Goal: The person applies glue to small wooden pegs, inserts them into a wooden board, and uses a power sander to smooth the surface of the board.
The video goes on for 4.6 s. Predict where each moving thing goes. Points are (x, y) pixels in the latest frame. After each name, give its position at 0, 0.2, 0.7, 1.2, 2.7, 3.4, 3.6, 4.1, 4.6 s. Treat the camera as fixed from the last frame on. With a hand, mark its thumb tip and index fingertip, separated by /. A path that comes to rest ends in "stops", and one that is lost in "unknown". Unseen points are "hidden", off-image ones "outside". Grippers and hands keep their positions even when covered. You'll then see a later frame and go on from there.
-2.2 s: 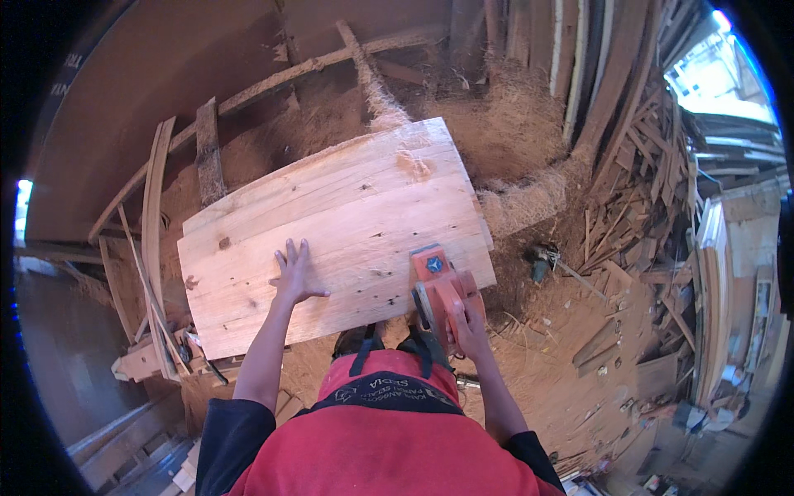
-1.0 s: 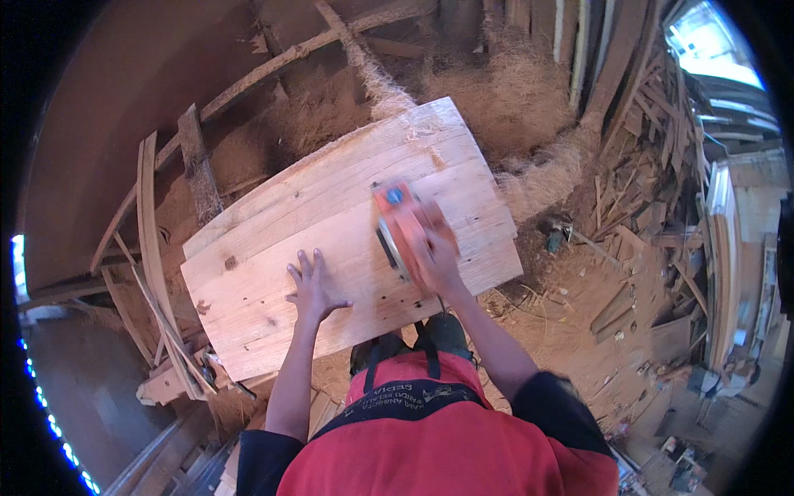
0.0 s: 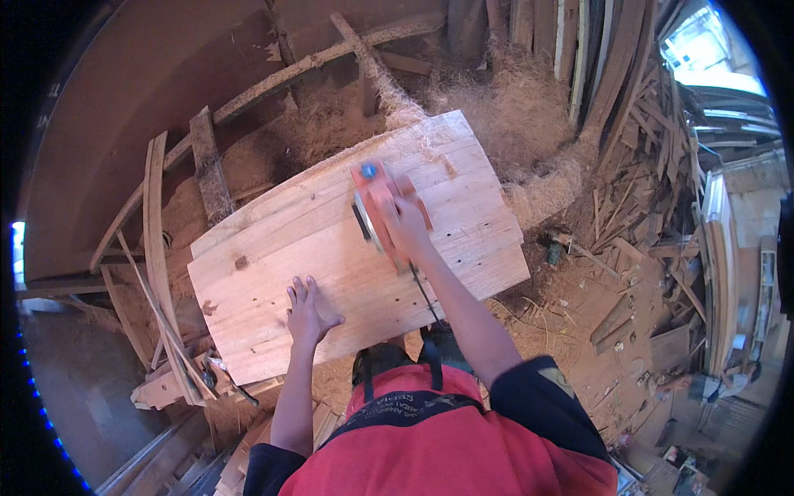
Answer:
orange electric hand planer: (387, 211) (417, 302) (366, 235) (346, 226) (292, 236) (280, 238) (328, 307) (275, 241) (567, 356)
left hand: (341, 324)/(307, 279) (344, 329)/(309, 285) (336, 324)/(307, 293) (335, 353)/(344, 356) (298, 357)/(304, 354) (298, 354)/(305, 353) (297, 362)/(305, 361) (294, 357)/(306, 354) (318, 330)/(321, 324)
right hand: (383, 209)/(387, 218) (422, 315)/(419, 317) (364, 234)/(369, 239) (340, 218)/(347, 223) (278, 234)/(289, 233) (261, 240)/(275, 241) (320, 324)/(323, 309) (256, 247)/(263, 250) (573, 360)/(568, 355)

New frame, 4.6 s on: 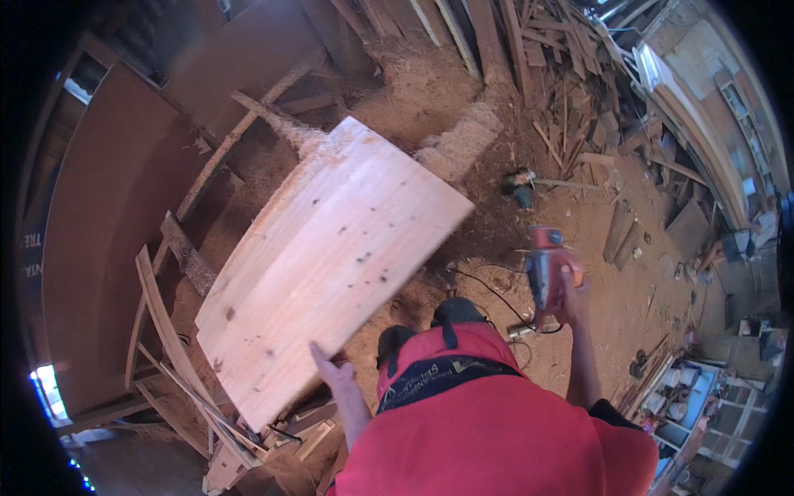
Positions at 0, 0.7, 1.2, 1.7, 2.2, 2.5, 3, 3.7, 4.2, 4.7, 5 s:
orange electric hand planer: (550, 273) (549, 337) (564, 300) (543, 320) (514, 350) (533, 348) (550, 249) (389, 201) (371, 228) (391, 204) (381, 220)
wide pale wooden board with dark knots: (325, 267) (308, 273) (149, 372) (283, 237) (288, 248) (308, 259) stops
left hand: (311, 345)/(315, 340) (219, 376)/(216, 366) (72, 382)/(68, 375) (203, 250)/(196, 225) (242, 201)/(236, 204) (255, 192)/(242, 190) (319, 321)/(302, 325) (433, 350)/(438, 351) (440, 367)/(445, 363) (439, 359)/(443, 356) (442, 357)/(447, 353)
right hand: (556, 273)/(552, 272) (558, 323)/(561, 331) (571, 281)/(574, 287) (554, 301)/(554, 305) (530, 343)/(527, 351) (543, 335)/(540, 343) (548, 235)/(556, 232) (397, 191)/(386, 195) (375, 220)/(354, 224) (395, 187)/(394, 198) (386, 206)/(376, 215)

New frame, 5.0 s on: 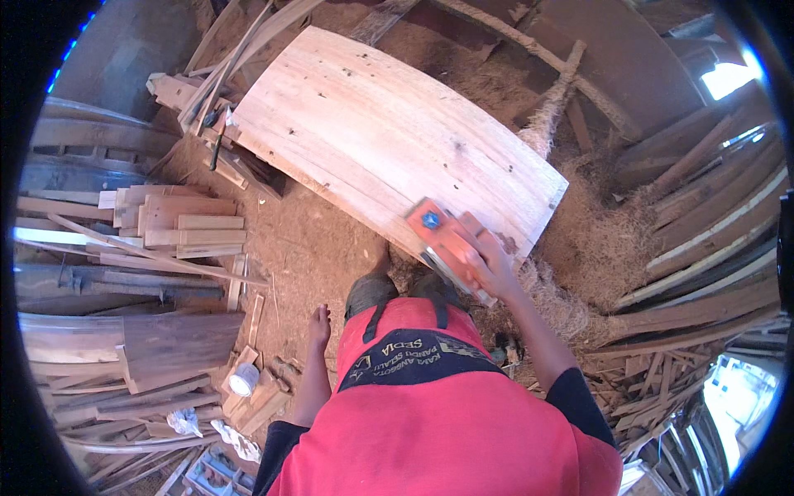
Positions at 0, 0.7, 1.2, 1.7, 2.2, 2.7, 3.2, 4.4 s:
orange electric hand planer: (454, 246) (524, 301) (504, 277) (550, 224) (432, 271) (425, 234) (492, 149) (418, 201)
left hand: (322, 303)/(327, 306) (345, 207)/(335, 191) (376, 197)/(367, 145) (374, 194)/(367, 145) (362, 128)/(357, 105) stops
right hand: (469, 252)/(460, 237) (544, 307)/(530, 307) (508, 285)/(496, 286) (568, 229)/(549, 233) (435, 291)/(423, 291) (416, 252)/(406, 259) (507, 137)/(495, 153) (419, 210)/(407, 217)

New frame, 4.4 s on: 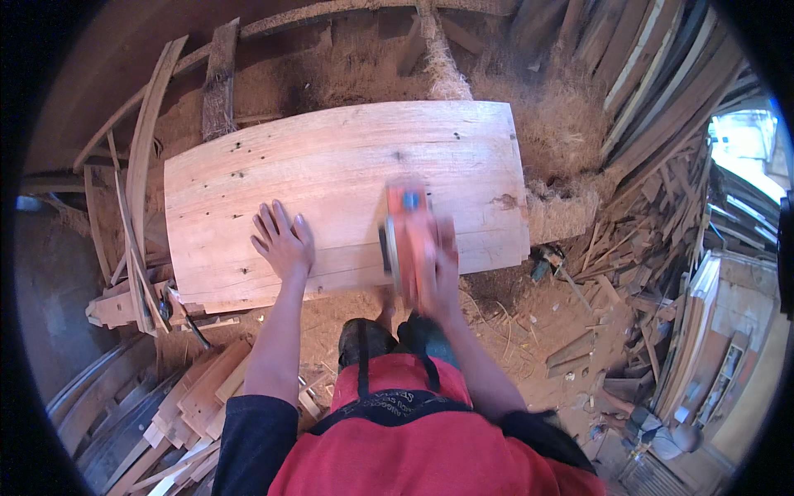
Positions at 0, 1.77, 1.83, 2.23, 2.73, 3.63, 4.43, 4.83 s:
orange electric hand planer: (413, 243) (458, 131) (462, 147) (479, 281) (479, 111) (499, 149) (521, 257) (517, 114)
right hand: (422, 252)/(414, 262) (472, 103)/(462, 123) (476, 131)/(466, 148) (494, 306)/(481, 313) (490, 93)/(482, 116) (513, 137)/(505, 159) (536, 276)/(521, 285) (528, 96)/(517, 114)

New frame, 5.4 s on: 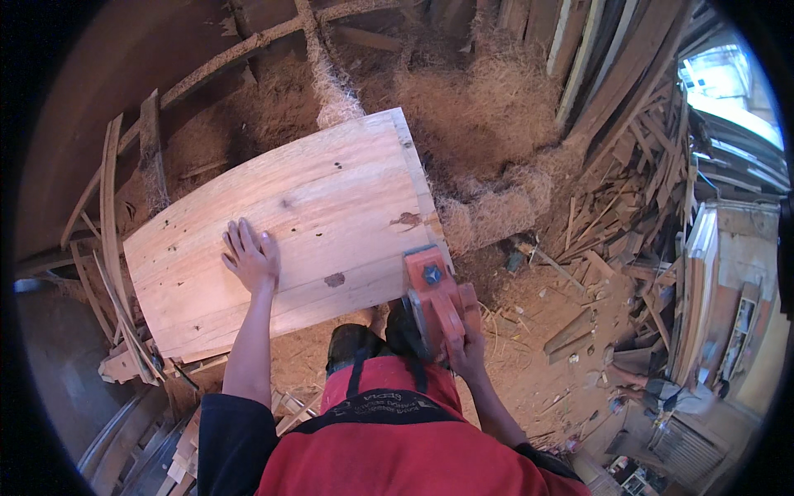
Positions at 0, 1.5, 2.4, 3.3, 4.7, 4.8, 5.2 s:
orange electric hand planer: (438, 306) (366, 177) (360, 258) (357, 332) (237, 249) (229, 237) (241, 277)
left hand: (265, 235)/(240, 221) (265, 240)/(242, 225) (265, 245)/(241, 222) (199, 272)/(185, 262) stops
right hand: (450, 335)/(445, 325) (370, 169)/(373, 191) (370, 277)/(374, 292) (367, 357)/(371, 362) (233, 250)/(250, 260) (224, 234)/(242, 242) (241, 279)/(256, 292)

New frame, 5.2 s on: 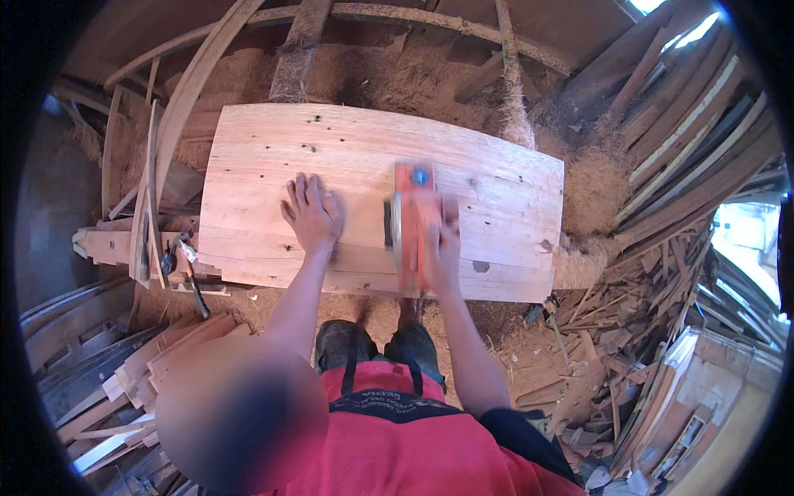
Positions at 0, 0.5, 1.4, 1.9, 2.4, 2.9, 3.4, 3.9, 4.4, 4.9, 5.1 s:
orange electric hand planer: (421, 223) (397, 239) (370, 281) (362, 139) (516, 412) (473, 432) (513, 418) (530, 375) (534, 363) hidden hidden
wide pale wooden board with dark knots: (380, 201) (380, 201) (380, 201) (380, 201) (380, 201) (381, 178) (377, 191) (345, 267) (391, 283) (406, 231) (406, 226)
left hand: (329, 195)/(312, 176) (269, 204)/(255, 188) (270, 203)/(257, 187) (266, 203)/(256, 186) (335, 235)/(334, 223) (494, 268)/(490, 271) (467, 302)/(464, 298) (383, 408)/(370, 391) (469, 452)/(452, 430) (549, 377)/(532, 366) (557, 372)/(529, 349)
right hand: (430, 226)/(423, 244) (409, 250)/(399, 266) (375, 304)/(369, 313) (359, 122)/(373, 128) (526, 412)/(527, 406) (484, 428)/(483, 428) (516, 413)/(517, 409) (532, 373)/(538, 372) (532, 362)/(533, 356) (533, 375)/(529, 370) (532, 372)/(528, 367)

